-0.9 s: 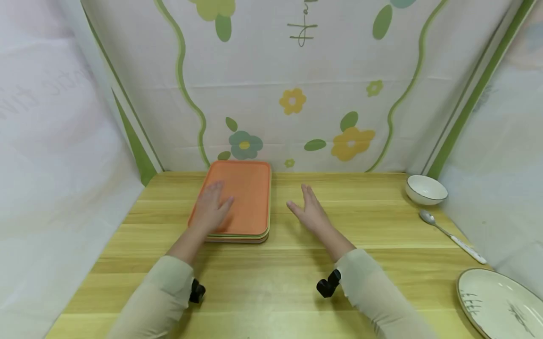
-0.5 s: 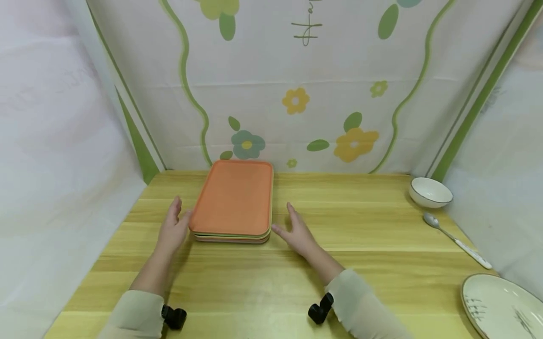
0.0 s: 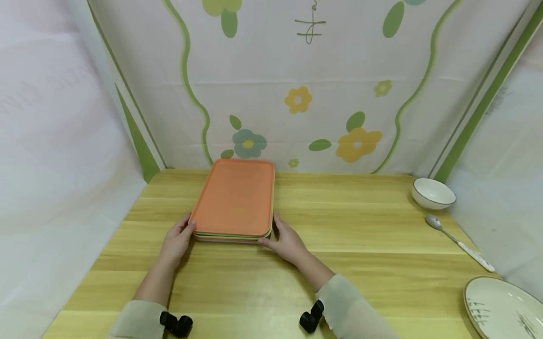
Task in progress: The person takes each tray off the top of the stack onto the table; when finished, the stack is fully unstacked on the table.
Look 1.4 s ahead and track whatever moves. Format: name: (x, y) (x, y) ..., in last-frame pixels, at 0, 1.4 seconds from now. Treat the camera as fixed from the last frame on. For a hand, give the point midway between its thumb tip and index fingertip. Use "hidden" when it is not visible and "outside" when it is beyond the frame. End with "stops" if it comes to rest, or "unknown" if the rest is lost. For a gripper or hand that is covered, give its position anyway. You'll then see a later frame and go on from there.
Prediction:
orange tray: (238, 195) (226, 208)
left hand: (189, 218) (171, 224)

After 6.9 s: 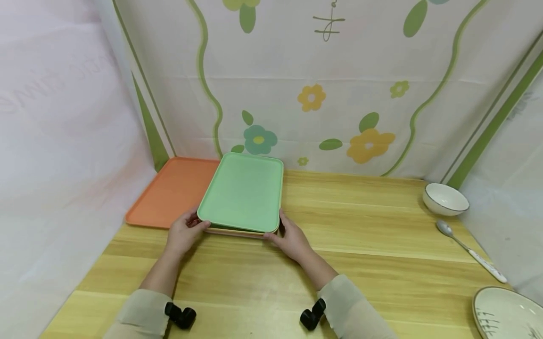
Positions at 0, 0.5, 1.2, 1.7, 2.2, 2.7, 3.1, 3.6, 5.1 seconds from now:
green tray: (244, 191) (245, 189) (248, 190) (272, 189) (310, 193) (325, 201) (320, 204) (316, 204) (315, 203)
left hand: (203, 214) (203, 212) (206, 215) (207, 220) (205, 221) stops
right hand: (272, 222) (275, 214) (283, 210) (310, 211) (352, 220) (365, 228) (361, 229) (354, 234) (353, 233)

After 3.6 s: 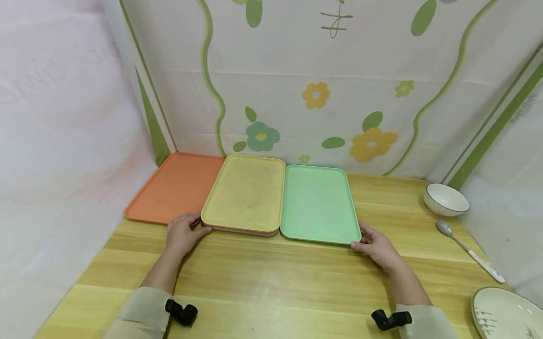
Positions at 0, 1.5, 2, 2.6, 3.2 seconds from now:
right hand: (356, 233) (355, 232) (328, 213) (282, 214) (278, 210)

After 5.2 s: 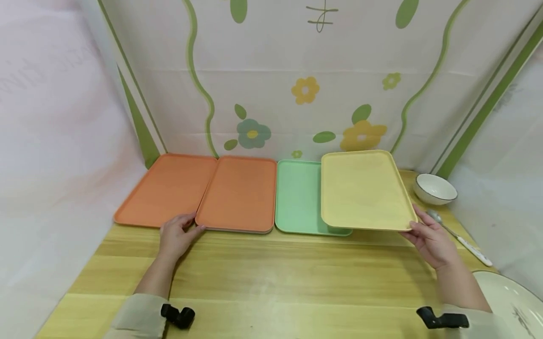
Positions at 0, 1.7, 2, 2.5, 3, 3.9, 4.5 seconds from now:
yellow tray: (364, 188) hidden (382, 199) stops

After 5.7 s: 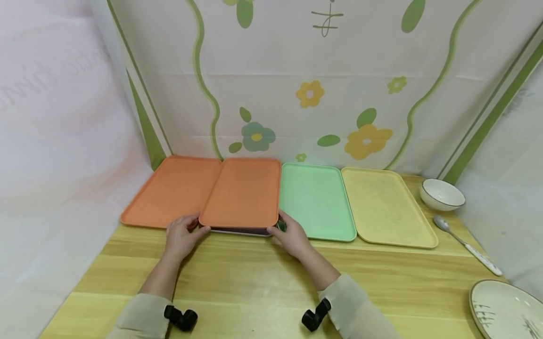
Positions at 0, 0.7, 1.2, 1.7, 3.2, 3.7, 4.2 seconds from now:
orange tray: (243, 192) (247, 191) (260, 209) (256, 222) (179, 271) (179, 277) (177, 278)
left hand: (201, 222) (208, 223) (196, 209) (187, 202) unknown
right hand: (272, 218) (284, 212) (313, 219) (314, 215) (247, 231) (243, 238) (241, 241)

